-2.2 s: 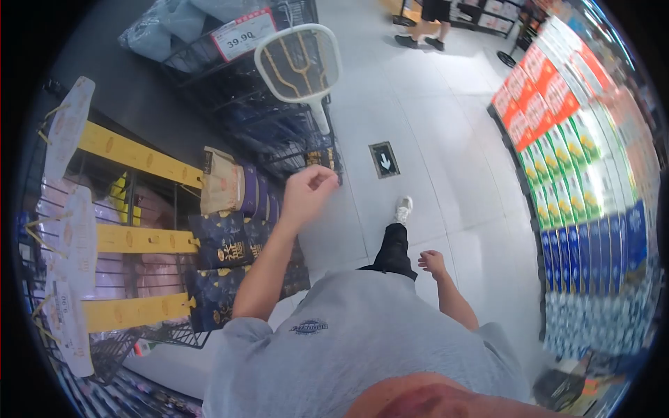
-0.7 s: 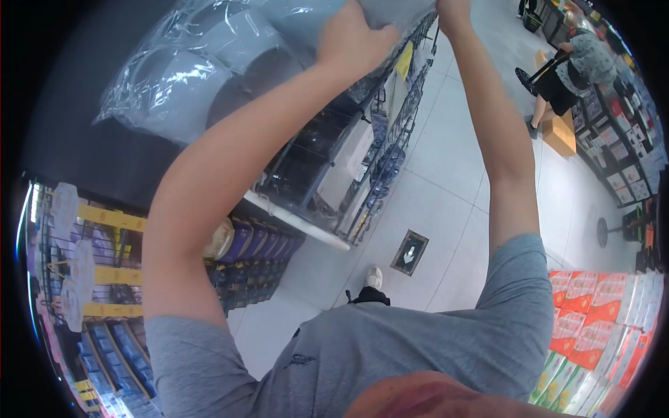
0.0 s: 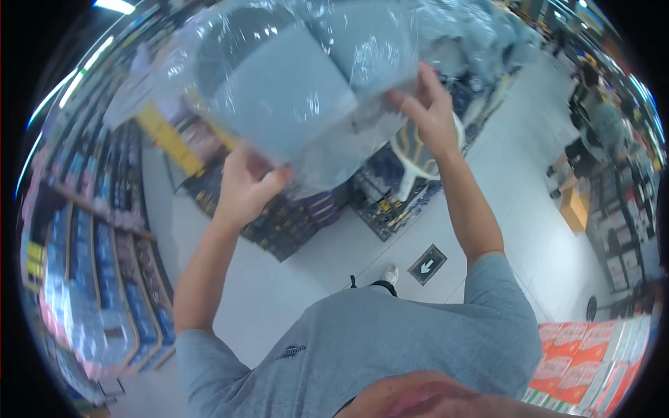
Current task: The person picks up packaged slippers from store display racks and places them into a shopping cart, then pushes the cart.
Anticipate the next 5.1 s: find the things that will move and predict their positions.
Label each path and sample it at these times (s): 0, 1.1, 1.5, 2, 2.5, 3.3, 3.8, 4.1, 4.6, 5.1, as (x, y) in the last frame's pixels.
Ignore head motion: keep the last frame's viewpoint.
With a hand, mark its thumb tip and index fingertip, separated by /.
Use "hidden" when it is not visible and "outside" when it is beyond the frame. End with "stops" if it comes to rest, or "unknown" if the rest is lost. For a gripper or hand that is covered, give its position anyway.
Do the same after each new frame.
light blue slippers in clear plastic bag: (303, 84) (121, 302) (118, 270) (121, 202) (136, 151) (152, 133) stops
left hand: (286, 168)/(279, 140) (115, 324)/(119, 320) (108, 284)/(112, 281) (102, 206)/(106, 207) (116, 155)/(119, 157) (133, 136)/(137, 136) (138, 138)/(141, 140) (137, 137)/(139, 140) (136, 134)/(137, 135) (134, 141)/(138, 139)
right hand: (392, 97)/(398, 68) (114, 294)/(120, 288) (108, 261)/(115, 257) (108, 197)/(114, 198) (130, 139)/(136, 140) (144, 119)/(148, 116) (140, 131)/(142, 129) (139, 135)/(144, 139) stops

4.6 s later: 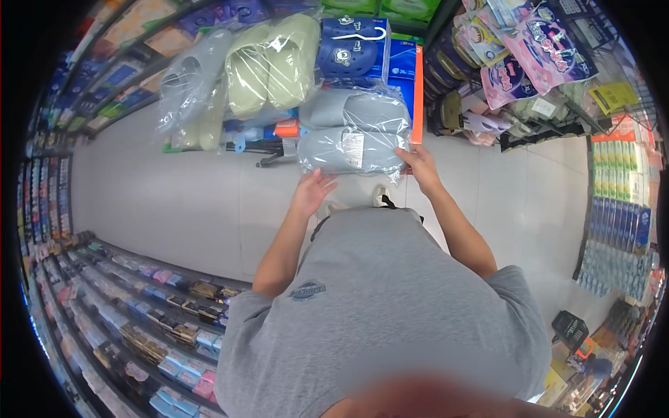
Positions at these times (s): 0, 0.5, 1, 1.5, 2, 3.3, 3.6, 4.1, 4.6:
light blue slippers in clear plastic bag: (353, 131) (358, 137) (385, 117) (391, 66) (389, 66) (370, 68) stops
left hand: (318, 170)/(323, 169) (330, 188)/(330, 175) (331, 158)/(327, 130) (372, 120)/(352, 89) (343, 110)/(336, 86) (341, 118)/(324, 104) (329, 140)/(318, 137) (314, 227)/(311, 236) (306, 214)/(305, 215)
right hand: (398, 149)/(401, 148) (406, 157)/(407, 148) (422, 164)/(424, 154) (387, 128)/(383, 124) (411, 112)/(432, 95) (407, 104)/(420, 87) (428, 119)/(439, 108) (443, 220)/(442, 223) (404, 174)/(405, 175)

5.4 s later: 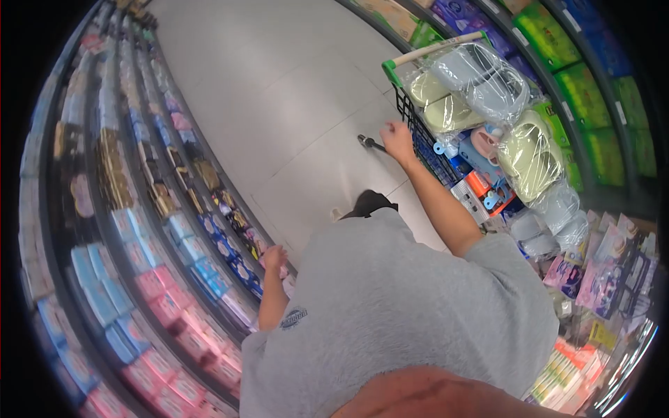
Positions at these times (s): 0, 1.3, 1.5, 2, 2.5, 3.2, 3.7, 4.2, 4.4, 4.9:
light blue slippers in clear plastic bag: (483, 79) (483, 79) (483, 79) (483, 79) (483, 79) (483, 79) (427, 62) (430, 58) (441, 55) (439, 299)
loaded shopping cart with green trim: (486, 146) (476, 153) (476, 148) (464, 138) (466, 140) (444, 131) (448, 136) stops
left hand: (281, 246)/(283, 246) (388, 24)/(397, 24) (421, 32)/(437, 39) (417, 33)/(434, 38) (407, 26)/(425, 31) (389, 22)/(404, 30) (368, 24)/(365, 42) (364, 30)/(368, 35) (364, 29)/(378, 32) (394, 250)/(412, 261)
right hand: (383, 133)/(388, 126) (395, 48)/(404, 57) (396, 51)/(404, 59) (397, 54)/(401, 57) (387, 49)/(390, 53) (375, 89)/(380, 94) (425, 64)/(433, 89) (413, 51)/(423, 66) (408, 59)/(425, 72) (379, 336)/(396, 344)

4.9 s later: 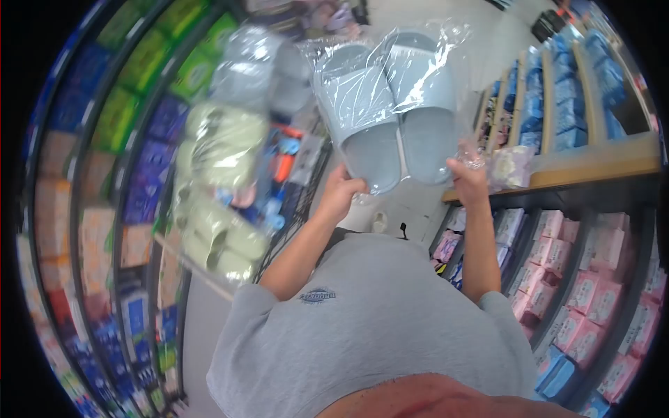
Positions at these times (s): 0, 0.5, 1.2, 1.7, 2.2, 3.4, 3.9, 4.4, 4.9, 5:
light blue slippers in clear plastic bag: (392, 110) (427, 45) (442, 3) outside outside outside outside outside stops
left hand: (364, 188)/(367, 163) (407, 57)/(406, 53) outside outside outside unknown
right hand: (450, 162)/(452, 137) (467, 63)/(465, 59) (466, 4)/(463, 4) outside outside outside unknown

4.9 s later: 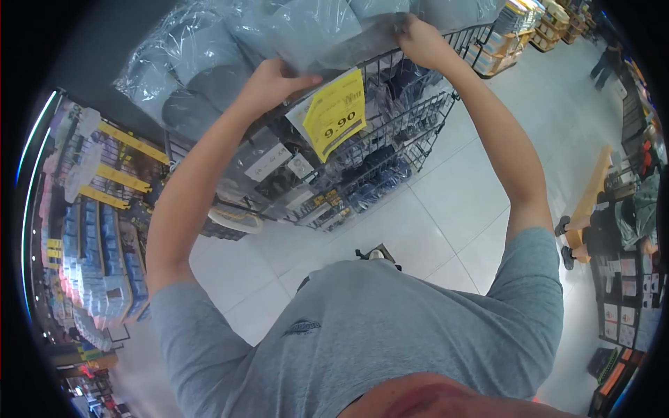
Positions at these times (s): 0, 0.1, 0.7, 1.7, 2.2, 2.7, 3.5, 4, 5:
light blue slippers in clear plastic bag: (334, 31) (340, 30) (343, 21) outside outside hidden hidden hidden hidden
left hand: (318, 81)/(298, 73) (315, 83)/(297, 67) (320, 9)/outside (175, 263)/(156, 250) (213, 348)/(219, 353) (142, 296)/(147, 301) (131, 266)/(133, 268) (122, 190)/(123, 193) (121, 125)/(125, 121)
right hand: (401, 33)/(398, 19) (403, 30)/(404, 14) outside (132, 270)/(130, 263) (265, 254)/(267, 252) (184, 255)/(187, 253) (161, 203)/(164, 203) (154, 178)/(155, 179) (120, 129)/(123, 125)

